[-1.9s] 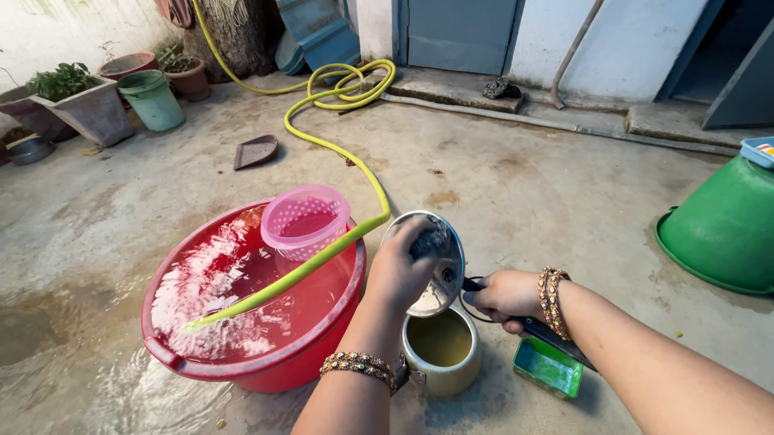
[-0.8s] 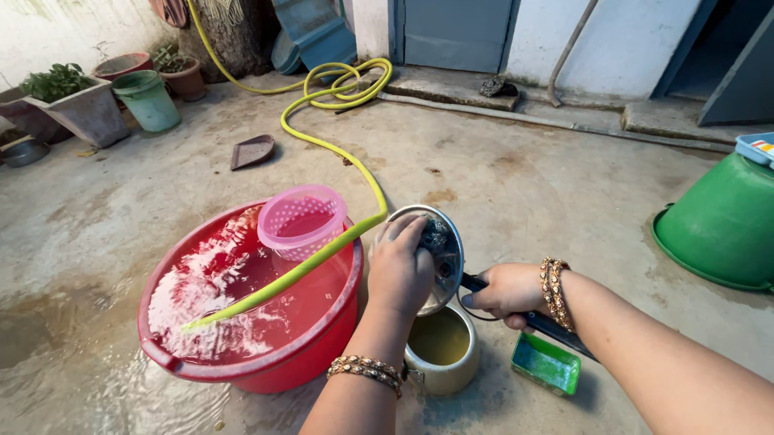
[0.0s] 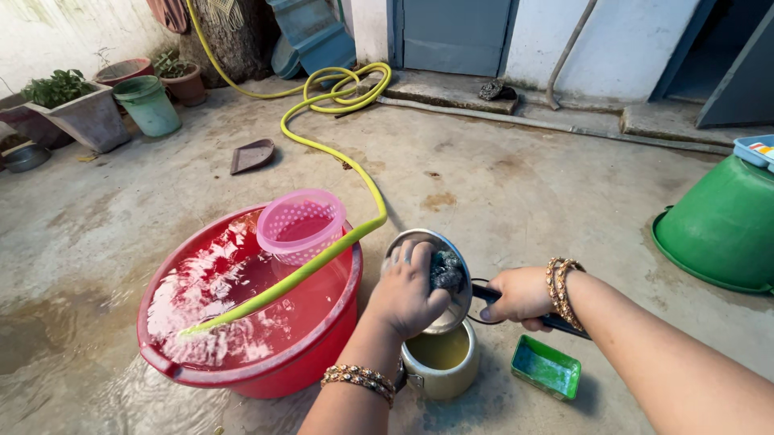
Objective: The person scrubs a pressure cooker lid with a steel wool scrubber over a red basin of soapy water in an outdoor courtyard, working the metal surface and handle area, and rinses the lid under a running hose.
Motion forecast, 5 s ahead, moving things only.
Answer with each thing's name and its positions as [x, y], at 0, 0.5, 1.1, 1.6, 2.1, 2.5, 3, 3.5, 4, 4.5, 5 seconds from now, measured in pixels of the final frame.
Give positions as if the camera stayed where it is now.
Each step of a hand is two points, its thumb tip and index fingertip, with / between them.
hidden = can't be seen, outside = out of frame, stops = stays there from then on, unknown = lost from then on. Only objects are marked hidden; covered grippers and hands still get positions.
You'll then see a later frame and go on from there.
steel pressure cooker lid with black handle: [431, 282] [439, 275] [442, 301] [425, 265] [417, 233] [427, 220] [397, 256] [433, 299] [406, 263] [408, 238] [404, 238]
steel wool scrubber: [443, 272] [449, 268] [439, 280] [395, 254] [397, 255] [415, 250] [439, 246] [423, 273] [372, 254] [407, 262] [382, 248]
left hand: [444, 291]/[432, 244] [429, 277]/[441, 258] [449, 308]/[449, 232] [415, 243]/[397, 236] [386, 237]/[390, 236] [401, 236]/[395, 234] [459, 252]/[429, 209] [434, 285]/[428, 246] [370, 228]/[359, 228] [387, 250]/[395, 253] [382, 233]/[383, 230]
right hand: [484, 316]/[501, 316] [493, 317]/[511, 312] [499, 327]/[515, 315] [473, 297]/[495, 310] [451, 281]/[462, 305] [447, 277]/[454, 300] [451, 302]/[456, 315] [485, 308]/[494, 304] [453, 294]/[461, 307] [450, 282]/[459, 289] [467, 274]/[471, 268]

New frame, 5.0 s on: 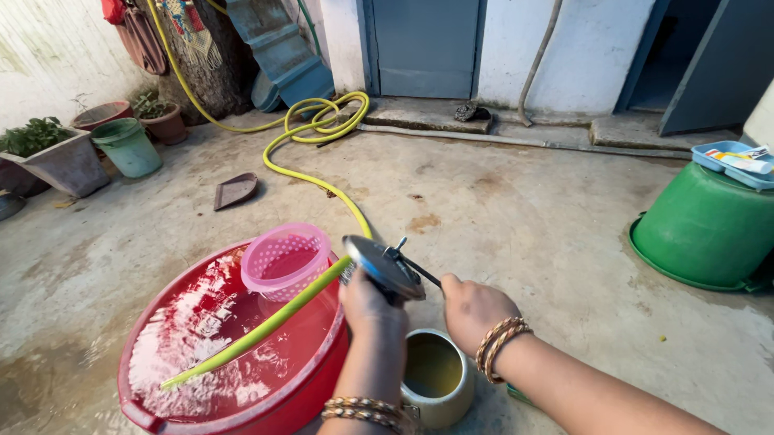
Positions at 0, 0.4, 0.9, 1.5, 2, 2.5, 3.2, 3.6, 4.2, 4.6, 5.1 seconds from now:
steel pressure cooker lid with black handle: [383, 267] [398, 246] [403, 249] [399, 263] [398, 272] [406, 249] [399, 274] [392, 373] [403, 268] [406, 258] [430, 225]
steel wool scrubber: [363, 278] [319, 271] [370, 253] [363, 250] [362, 255] [394, 263] [344, 270] [387, 305] [350, 261] [359, 278] [410, 285]
left hand: [362, 264]/[364, 261] [335, 255]/[302, 262] [384, 250]/[339, 243] [378, 251]/[350, 231] [369, 255]/[351, 236] [402, 268]/[371, 245] [337, 267]/[335, 266] [398, 313]/[397, 302] [349, 250]/[353, 250] [357, 266]/[360, 266] [401, 283]/[420, 280]
right hand: [447, 300]/[452, 293] [434, 299]/[440, 299] [424, 300]/[421, 292] [425, 299]/[424, 305] [426, 307]/[431, 314] [429, 287]/[430, 299] [419, 313]/[428, 323] [439, 368]/[445, 355] [440, 294]/[448, 302] [429, 290]/[435, 309] [421, 269]/[429, 278]

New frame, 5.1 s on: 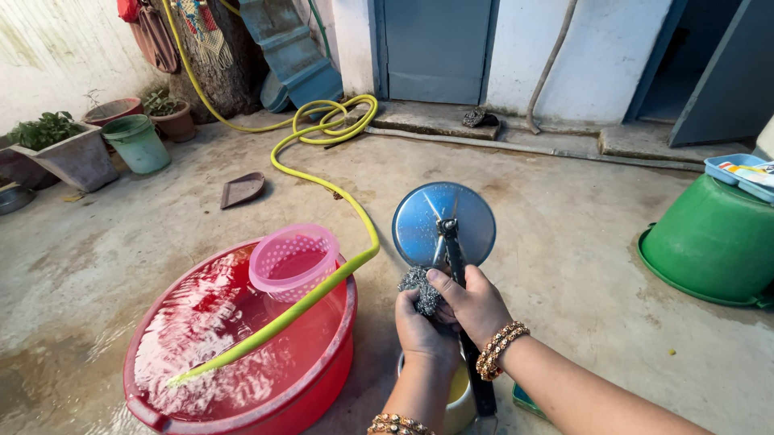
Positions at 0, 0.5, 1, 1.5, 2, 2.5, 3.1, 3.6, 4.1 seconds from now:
steel pressure cooker lid with black handle: [444, 228] [448, 234] [462, 223] [453, 222] [449, 223] [451, 222] [468, 221] [469, 225] [461, 228]
steel wool scrubber: [422, 289] [441, 274] [450, 262] [449, 276] [447, 295] [450, 286] [478, 257] [480, 257] [470, 260]
left hand: [413, 287]/[433, 285] [421, 274]/[453, 285] [440, 277]/[472, 306] [441, 300]/[446, 305] [411, 273]/[449, 309] [410, 273]/[448, 308] [437, 275]/[468, 311] [443, 277]/[468, 317] [450, 279]/[462, 313]
right hand: [435, 273]/[442, 283] [442, 291]/[435, 270] [466, 278]/[451, 261] [441, 300]/[463, 267] [468, 310]/[439, 279] [480, 297]/[446, 271] [491, 274]/[467, 242] [498, 269]/[474, 237] [484, 279]/[466, 240]

